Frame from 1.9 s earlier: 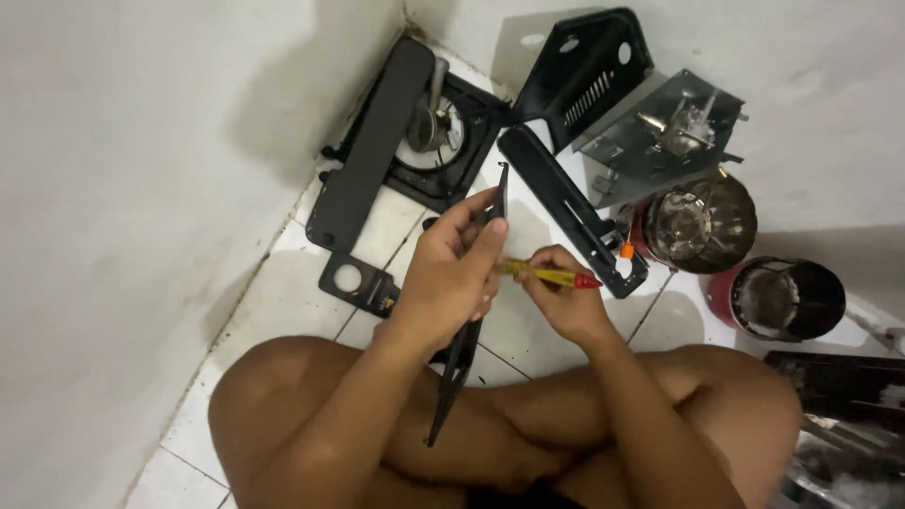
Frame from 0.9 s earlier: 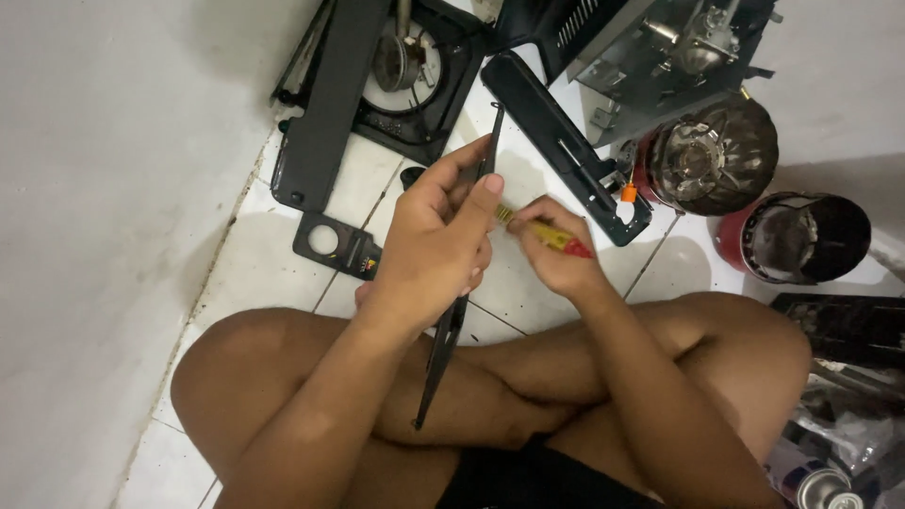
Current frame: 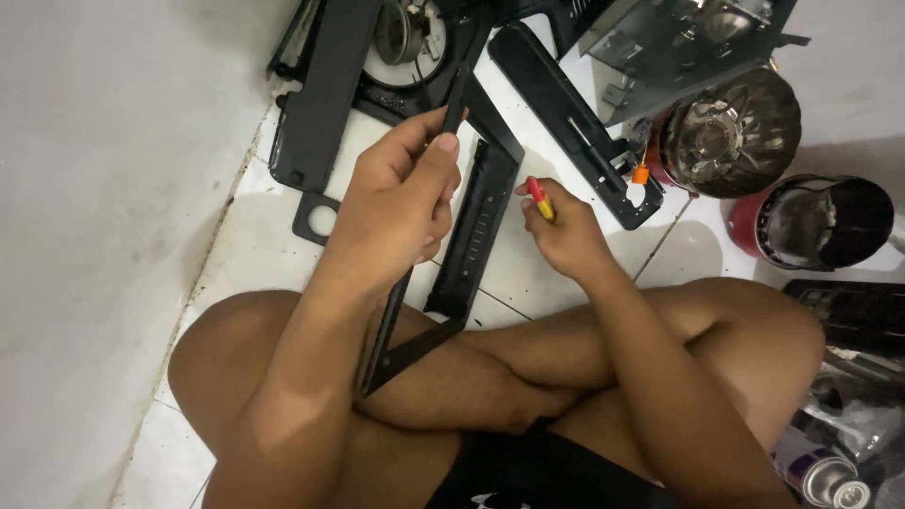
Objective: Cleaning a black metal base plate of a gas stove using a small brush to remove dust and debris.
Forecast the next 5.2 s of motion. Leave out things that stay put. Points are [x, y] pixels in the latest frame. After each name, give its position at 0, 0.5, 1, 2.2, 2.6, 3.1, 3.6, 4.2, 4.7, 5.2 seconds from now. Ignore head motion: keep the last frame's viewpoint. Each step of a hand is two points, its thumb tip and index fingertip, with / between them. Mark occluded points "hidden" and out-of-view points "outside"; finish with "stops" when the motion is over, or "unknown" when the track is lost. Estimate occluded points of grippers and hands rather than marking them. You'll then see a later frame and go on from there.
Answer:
black metal stove base plate: [464, 238] [466, 243] [472, 248] [459, 243] [455, 242] [466, 262] [452, 250] [461, 241] [458, 239] [447, 235]
small yellow brush with red tip: [546, 211] [545, 204] [541, 197] [563, 183] [555, 187] [534, 195] [561, 192] [576, 180] [556, 223] [547, 230]
left hand: [450, 142]/[470, 118] [465, 149]/[483, 124] [481, 155]/[495, 126] [452, 147]/[475, 125] [449, 147]/[469, 123] [470, 155]/[484, 122] [451, 149]/[472, 125] [425, 134]/[450, 111] [424, 129]/[449, 110] [417, 128]/[443, 104]
right hand: [529, 208]/[519, 197] [516, 205]/[516, 198] [509, 197]/[518, 149] [543, 172]/[530, 167] [518, 194]/[521, 193] [507, 200]/[510, 199] [536, 198]/[523, 190] [572, 159]/[556, 171] [551, 215]/[539, 226] [545, 209]/[530, 220]

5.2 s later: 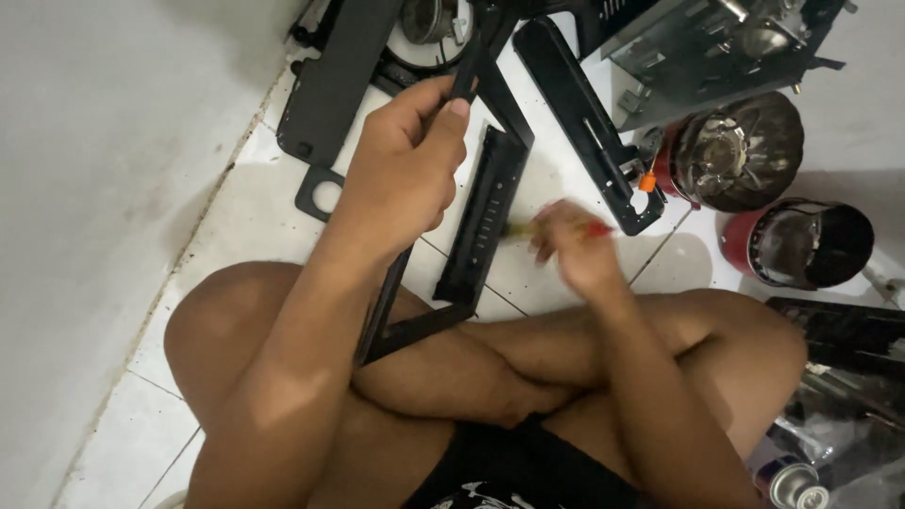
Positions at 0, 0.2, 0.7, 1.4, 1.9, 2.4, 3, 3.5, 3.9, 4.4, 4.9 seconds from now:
black metal stove base plate: [472, 223] [472, 221] [494, 221] [507, 226] [501, 244] [509, 228] [499, 244] [493, 231] [496, 232] [490, 230] [498, 237]
small yellow brush with red tip: [554, 229] [555, 223] [595, 172] [573, 164] [548, 182] [604, 159] [535, 188] [569, 186] [582, 187] [581, 184] [537, 191]
left hand: [458, 110]/[483, 89] [454, 105]/[477, 80] [453, 98]/[477, 80] [445, 105]/[488, 108] [459, 114]/[494, 114] [449, 112]/[486, 110] [449, 117]/[494, 118] [439, 107]/[485, 108] [443, 111]/[485, 109] [432, 106]/[476, 102] [446, 112]/[489, 113]
right hand: [556, 208]/[539, 217] [552, 210]/[543, 220] [587, 171]/[586, 162] [571, 166]/[563, 152] [542, 214]/[541, 181] [602, 168]/[594, 153] [532, 213]/[506, 200] [567, 189]/[554, 190] [571, 186]/[556, 187] [573, 189]/[556, 186] [534, 193]/[513, 195]

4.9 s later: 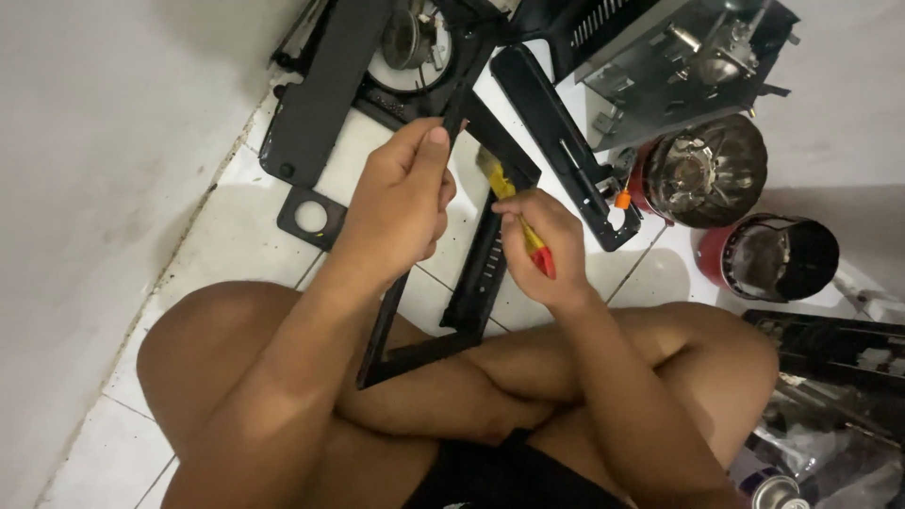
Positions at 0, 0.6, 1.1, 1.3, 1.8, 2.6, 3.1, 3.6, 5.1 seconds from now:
black metal stove base plate: [478, 254] [480, 252] [477, 256] [476, 254] [443, 232] [435, 241] stops
small yellow brush with red tip: [515, 209] [542, 213] [523, 216] [551, 210] [548, 197] [503, 251] [521, 229] [532, 206] [533, 215]
left hand: [426, 136]/[467, 136] [423, 137]/[467, 143] [424, 136]/[468, 142] [421, 136]/[466, 139] [414, 117]/[440, 96] [429, 128]/[458, 113] stops
right hand: [512, 212]/[492, 213] [539, 207]/[525, 214] [536, 208]/[521, 210] [549, 210]/[533, 212] [543, 205]/[529, 194] [499, 257]/[483, 253] [519, 233]/[504, 236] [539, 209]/[520, 209] [540, 215]/[518, 210]

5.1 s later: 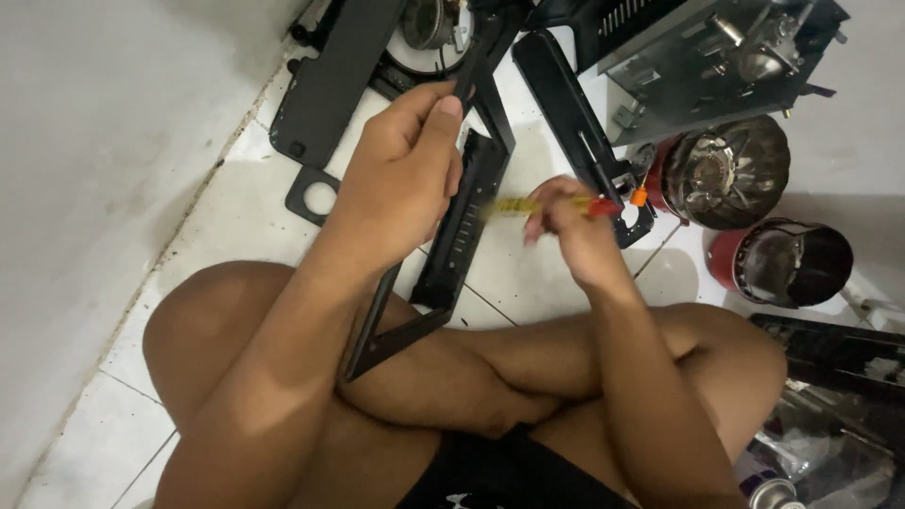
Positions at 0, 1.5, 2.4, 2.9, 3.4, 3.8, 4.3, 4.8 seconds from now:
black metal stove base plate: [454, 233] [468, 271] [461, 275] [461, 275] [479, 246] [479, 238] [482, 239] [474, 257]
small yellow brush with red tip: [549, 206] [511, 218] [500, 252] [497, 260] [485, 272] [460, 286] [465, 283] [498, 227]
left hand: [452, 111]/[480, 97] [496, 147]/[517, 121] [499, 149]/[518, 128] [495, 151]/[517, 130] [495, 146]/[514, 129] [498, 143]/[517, 127] [498, 146]/[514, 132] [499, 151]/[515, 129]
right hand: [555, 206]/[534, 201] [498, 207]/[497, 181] [490, 263]/[474, 257] [487, 268]/[472, 262] [481, 278]/[462, 269] [458, 296]/[434, 283] [459, 292]/[448, 282] [492, 242]/[480, 220]

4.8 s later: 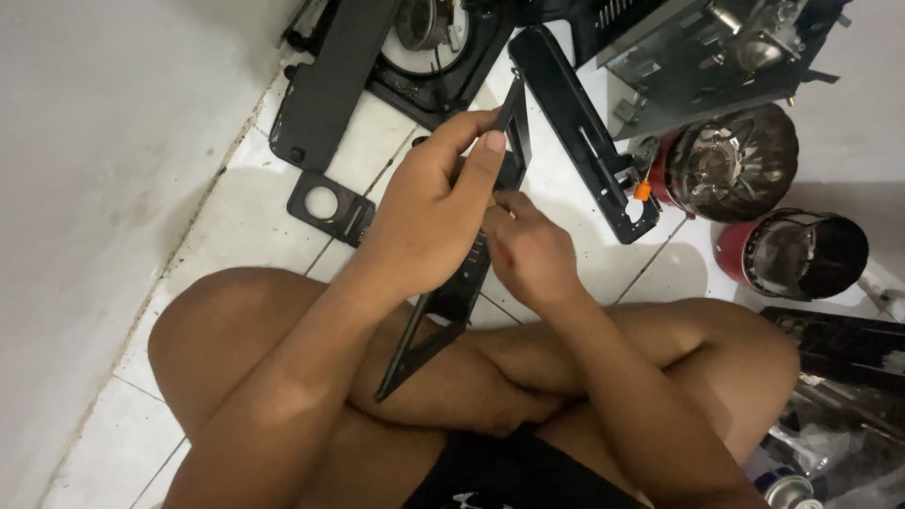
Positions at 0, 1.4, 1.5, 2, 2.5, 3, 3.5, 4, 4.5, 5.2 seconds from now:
black metal stove base plate: [472, 254] [477, 246] [478, 239] [462, 237] [459, 236] [462, 240] stops
small yellow brush with red tip: [501, 223] [463, 306] [468, 302] [574, 193] [571, 152] [564, 163] [560, 174] [563, 178] stops
left hand: [495, 147]/[512, 124] [491, 145]/[511, 124] [488, 143]/[511, 128] [465, 119]/[484, 95] [467, 119]/[485, 86] [476, 125]/[492, 93] stops
right hand: [495, 238]/[482, 217] [469, 317]/[457, 318] [472, 316]/[459, 313] [608, 165]/[593, 187] [603, 199]/[594, 165] [574, 179]/[567, 165] [568, 186]/[561, 172] [581, 185]/[565, 176] [594, 192]/[579, 179] [574, 194]/[569, 185]

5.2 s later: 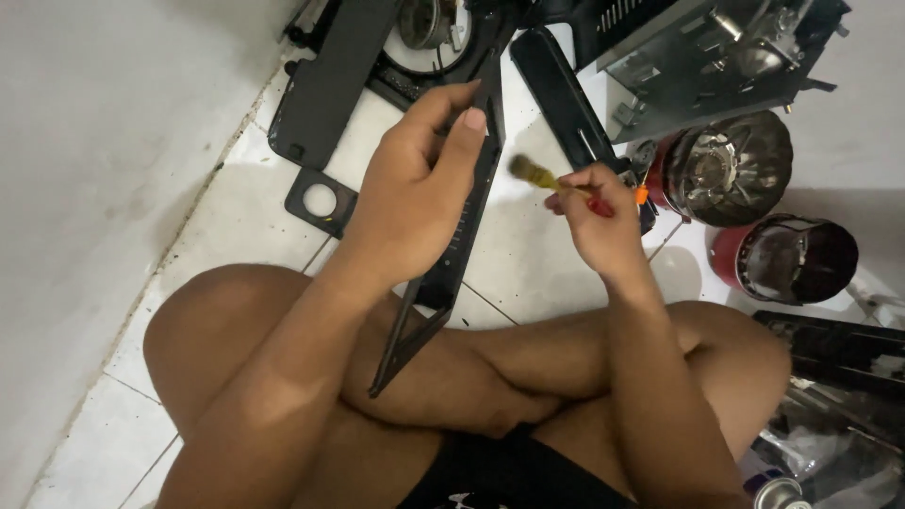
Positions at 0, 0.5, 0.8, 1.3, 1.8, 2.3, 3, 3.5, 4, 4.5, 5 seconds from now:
small yellow brush with red tip: [560, 187] [553, 187] [553, 188] [547, 193] [546, 192] [537, 191] [569, 192] [555, 192] [552, 198] [557, 183] [558, 183]
right hand: [568, 196]/[564, 187] [565, 196]/[563, 186] [567, 198]/[564, 188] [563, 203]/[557, 193] [562, 200]/[553, 190] [549, 199]/[543, 191] [575, 199]/[572, 191] [575, 198]/[570, 188] [573, 203]/[564, 194] [567, 192]/[565, 184] [568, 193]/[567, 184]

